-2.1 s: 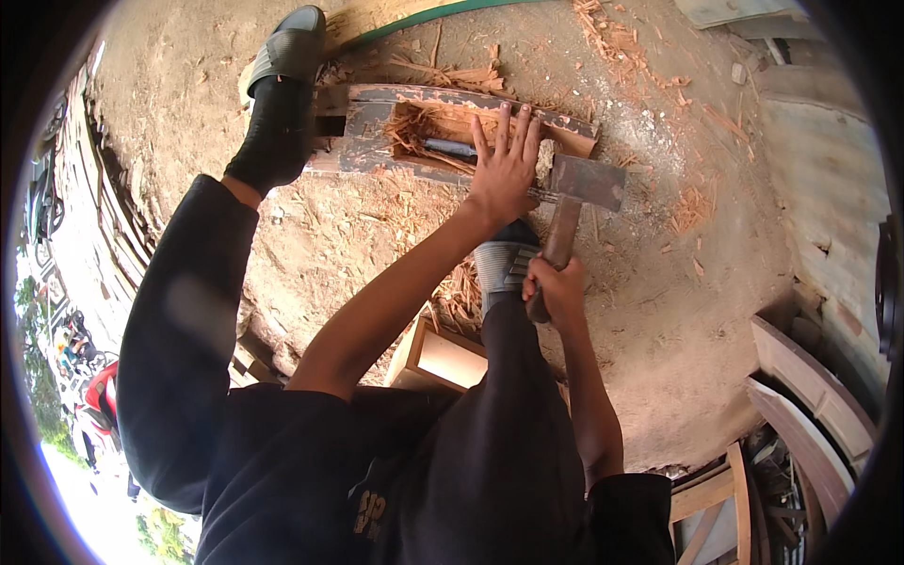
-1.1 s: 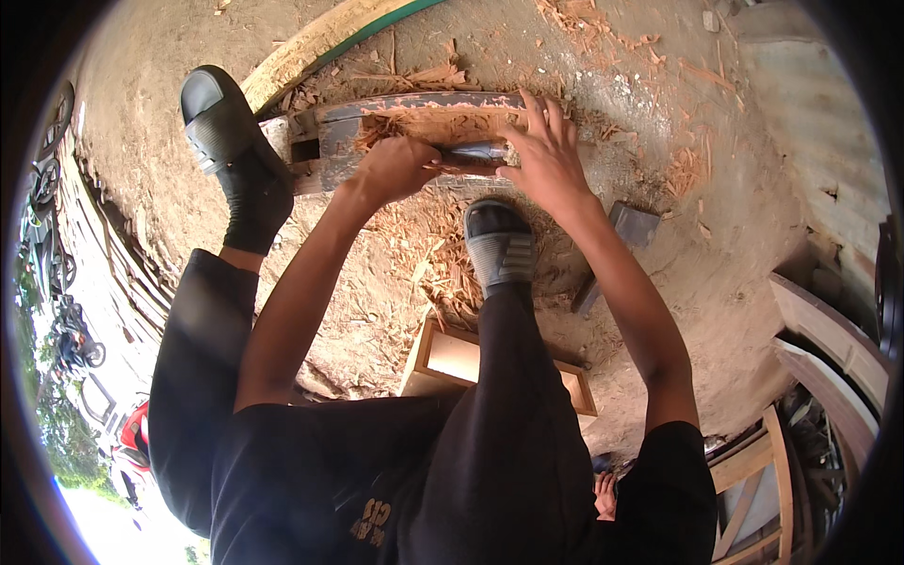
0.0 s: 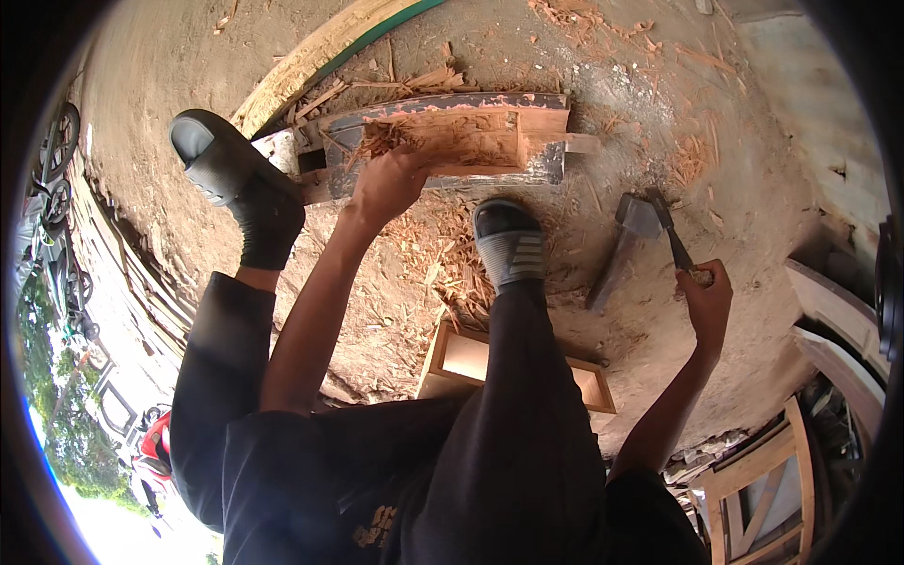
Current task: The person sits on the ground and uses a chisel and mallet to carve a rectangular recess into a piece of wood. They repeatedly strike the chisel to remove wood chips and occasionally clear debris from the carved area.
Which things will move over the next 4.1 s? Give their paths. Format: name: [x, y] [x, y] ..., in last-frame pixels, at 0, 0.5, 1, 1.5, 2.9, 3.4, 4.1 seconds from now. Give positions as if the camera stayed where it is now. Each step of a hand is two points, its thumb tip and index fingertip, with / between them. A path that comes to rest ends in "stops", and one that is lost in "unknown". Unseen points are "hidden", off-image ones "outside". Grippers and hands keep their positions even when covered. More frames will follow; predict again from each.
steel chisel with frayed handle end: [678, 247] [674, 242] [671, 241] [669, 240] [662, 242] stops
left hand: [421, 163]/[444, 142] [419, 167]/[426, 157] [328, 119]/[322, 115] [406, 156]/[362, 104] [386, 159]/[360, 135] [387, 156]/[366, 159] [411, 152]/[425, 120]
right hand: [684, 269]/[695, 272] [680, 260]/[687, 265] [676, 261]/[682, 266] [675, 259]/[679, 262] [663, 266]/[660, 262] [656, 265]/[653, 264] [652, 263]/[649, 260]

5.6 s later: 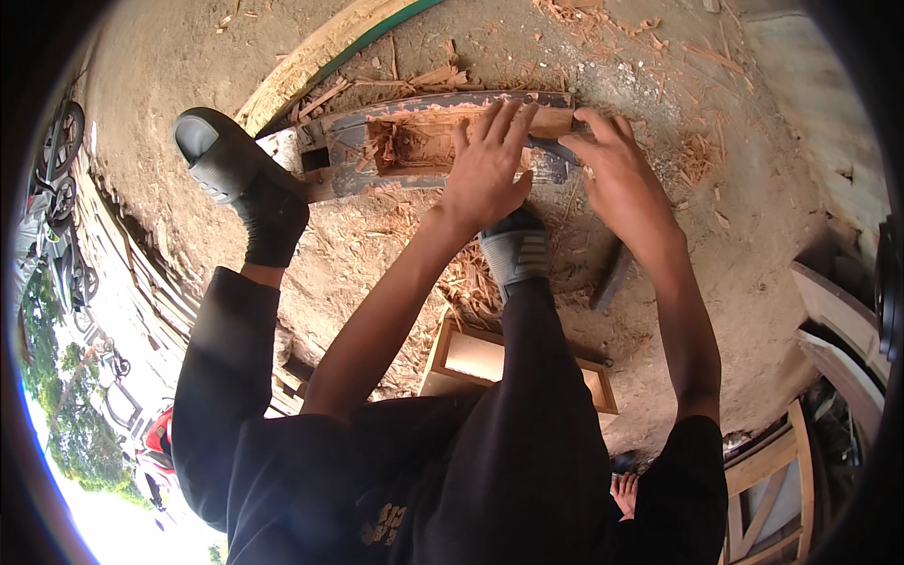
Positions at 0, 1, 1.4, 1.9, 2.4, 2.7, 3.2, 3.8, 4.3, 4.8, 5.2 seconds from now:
metal-headed mallet with wooden handle: [616, 268] [616, 268] [616, 268] [616, 268] [633, 240] [637, 240] [651, 228] [662, 219] [672, 219] [712, 205] [654, 182]
steel chisel with frayed handle end: [562, 151] [554, 138] [526, 130] [554, 135] [547, 130] [548, 128] [546, 125] [546, 127] [549, 128] [542, 126] [537, 125]
left hand: [528, 156]/[536, 109] [598, 155]/[599, 134] [576, 144]/[569, 121] [605, 148]/[594, 114] [587, 139]/[599, 119] [585, 141]/[601, 123] [587, 128]/[597, 104] [598, 145]/[596, 108] [595, 153]/[577, 108] unknown
right hand: [591, 173]/[572, 142] [661, 165]/[667, 149] [662, 248]/[658, 242] [636, 255]/[646, 253] [621, 252]/[633, 251] [614, 252]/[625, 254] [619, 246]/[616, 246] [626, 246]/[619, 242] [628, 243]/[620, 244] [653, 206]/[650, 210] [649, 204]/[645, 209]

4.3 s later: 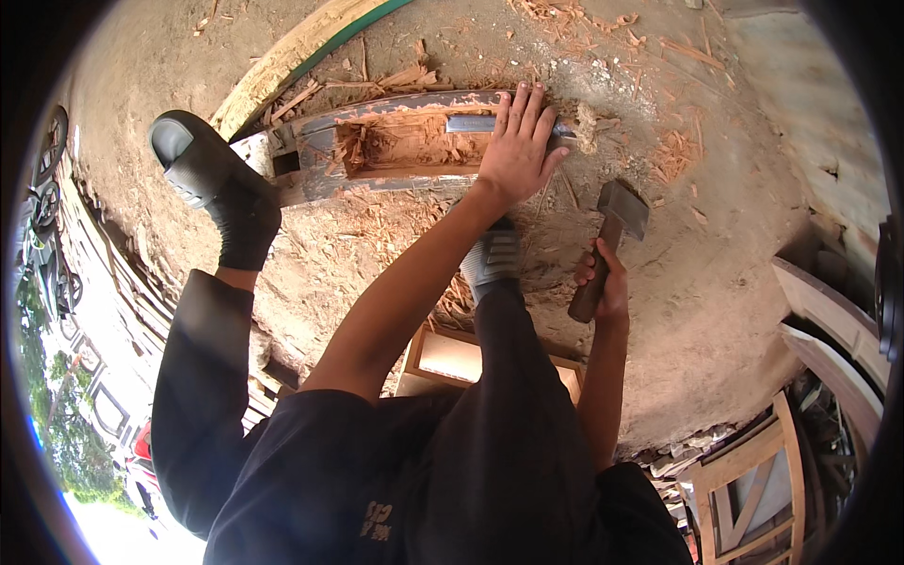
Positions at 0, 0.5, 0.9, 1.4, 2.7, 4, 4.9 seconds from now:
metal-headed mallet with wooden handle: [609, 240] [646, 213] [634, 203] [635, 200] [548, 188] [592, 210] [585, 203]
steel chisel with frayed handle end: [518, 127] [512, 125] [507, 124] [501, 125] [471, 127] [504, 132] [495, 130]
right hand: [601, 241]/[592, 242] [624, 205]/[622, 209] [620, 203]/[617, 207] [617, 205]/[618, 202] [555, 206]/[558, 206] [589, 221]/[588, 221] [583, 220]/[584, 219]

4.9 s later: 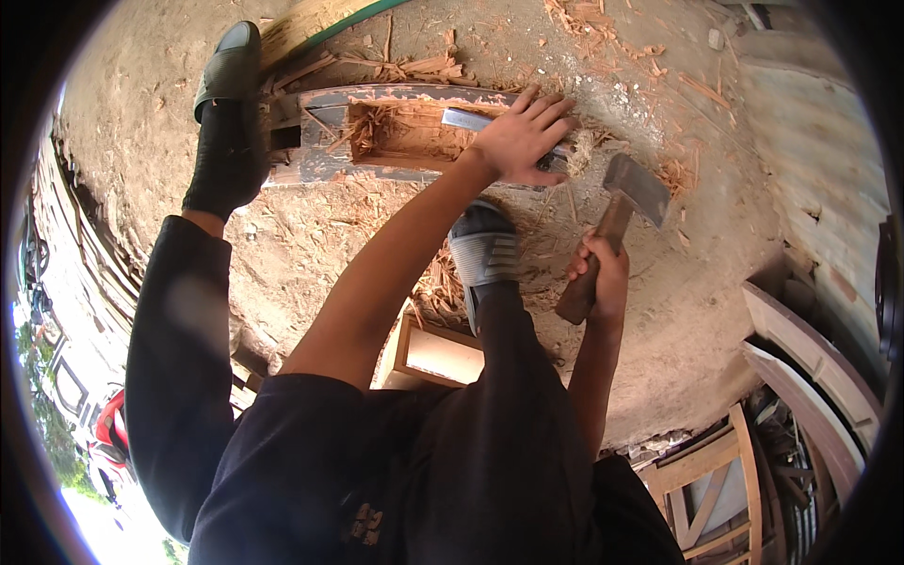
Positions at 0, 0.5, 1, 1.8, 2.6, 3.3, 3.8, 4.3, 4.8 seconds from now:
metal-headed mallet with wooden handle: [612, 227] [619, 227] [573, 209] [593, 224] [646, 237] [647, 241] [651, 245] [598, 235] [641, 247]
steel chisel with frayed handle end: [514, 134] [511, 132] [484, 129] [519, 148] [514, 143] [516, 147] [513, 148] [511, 151] [503, 148]
left hand: [568, 177]/[575, 120] [568, 168]/[569, 99] [545, 157]/[539, 93] [588, 188]/[570, 145] [587, 172]/[559, 140] [582, 177]/[563, 148] [579, 184]/[563, 150] [571, 185]/[554, 144] [553, 180]/[556, 152]
right hand: [590, 235]/[591, 235] [599, 235]/[600, 235] [548, 224]/[553, 222] [572, 233]/[573, 230] [625, 242]/[623, 241] [628, 249]/[626, 246] [634, 251]/[632, 248] [579, 250]/[580, 246] [619, 256]/[619, 255]

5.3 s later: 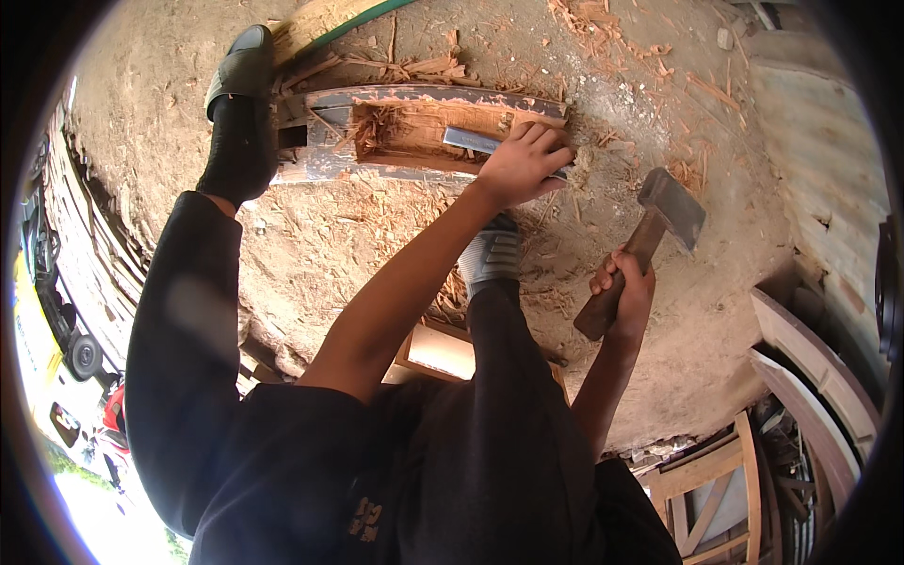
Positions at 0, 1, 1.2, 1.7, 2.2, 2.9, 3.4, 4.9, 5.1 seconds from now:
metal-headed mallet with wooden handle: [643, 243] [625, 238] [603, 236] [591, 234] [580, 231] [584, 226] [575, 228] [600, 269] [632, 286]
steel chisel with frayed handle end: [514, 153] [515, 150] [512, 150] [509, 150] [502, 149] [498, 150] [490, 151] [504, 126] [510, 127]
left hand: [562, 184]/[565, 158] [556, 180]/[574, 139] [555, 183]/[569, 138] [551, 190]/[562, 140] [555, 196]/[557, 135] [544, 195]/[548, 136] [541, 192]/[550, 129] [555, 157]/[554, 115] [561, 151]/[564, 107]
right hand: [617, 251]/[617, 250] [592, 242]/[595, 244] [582, 253]/[587, 252] [564, 255]/[571, 252] [553, 251]/[560, 247] [556, 248]/[564, 241] [543, 250]/[551, 245] [575, 280]/[577, 283] [603, 300]/[603, 304]

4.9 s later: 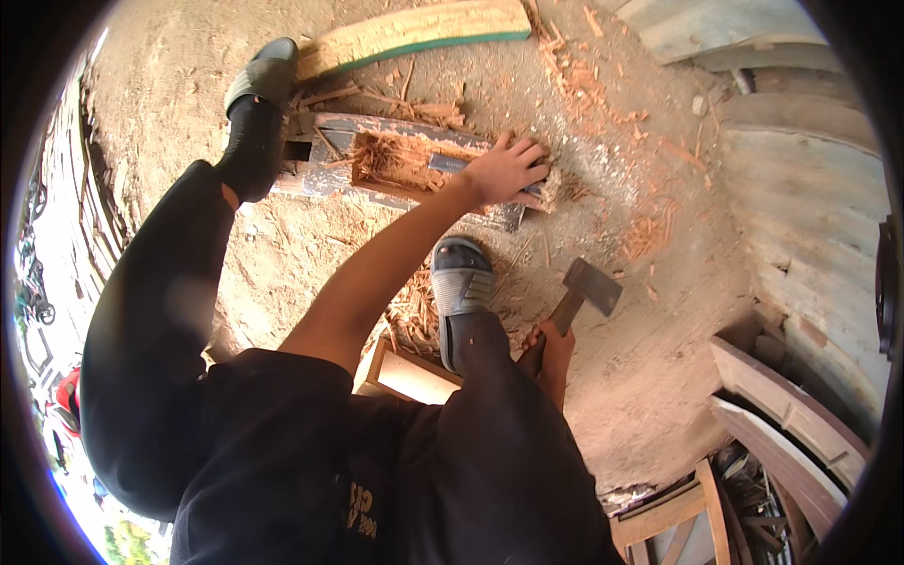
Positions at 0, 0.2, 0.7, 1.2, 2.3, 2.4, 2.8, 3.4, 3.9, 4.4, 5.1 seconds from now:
metal-headed mallet with wooden handle: [566, 311] [596, 327] [639, 453] [646, 546] [641, 236] [640, 235] [577, 212] [572, 229] [557, 224] [583, 221] [596, 227]
steel chisel with frayed handle end: [494, 174] [500, 175] [496, 169] [493, 168] [496, 177] [497, 177] [486, 171] [472, 168] [465, 166] [501, 194] [500, 176]
left hand: [536, 206]/[540, 169] [541, 202]/[549, 163] [493, 230]/[477, 183] [483, 221]/[472, 165] [488, 244]/[464, 175] [491, 244]/[466, 175] [495, 232]/[459, 168] [493, 226]/[456, 162] [507, 203]/[504, 160] [538, 228]/[541, 196] [533, 203]/[537, 176]
right hand: [543, 320]/[544, 323] [568, 339]/[567, 343] [629, 448]/[627, 449] [624, 545]/[636, 528] [618, 230]/[614, 236] [618, 226]/[614, 232] [556, 223]/[556, 225] [558, 224]/[557, 232] [543, 218]/[547, 228] [574, 219]/[577, 227] [585, 224]/[588, 228]

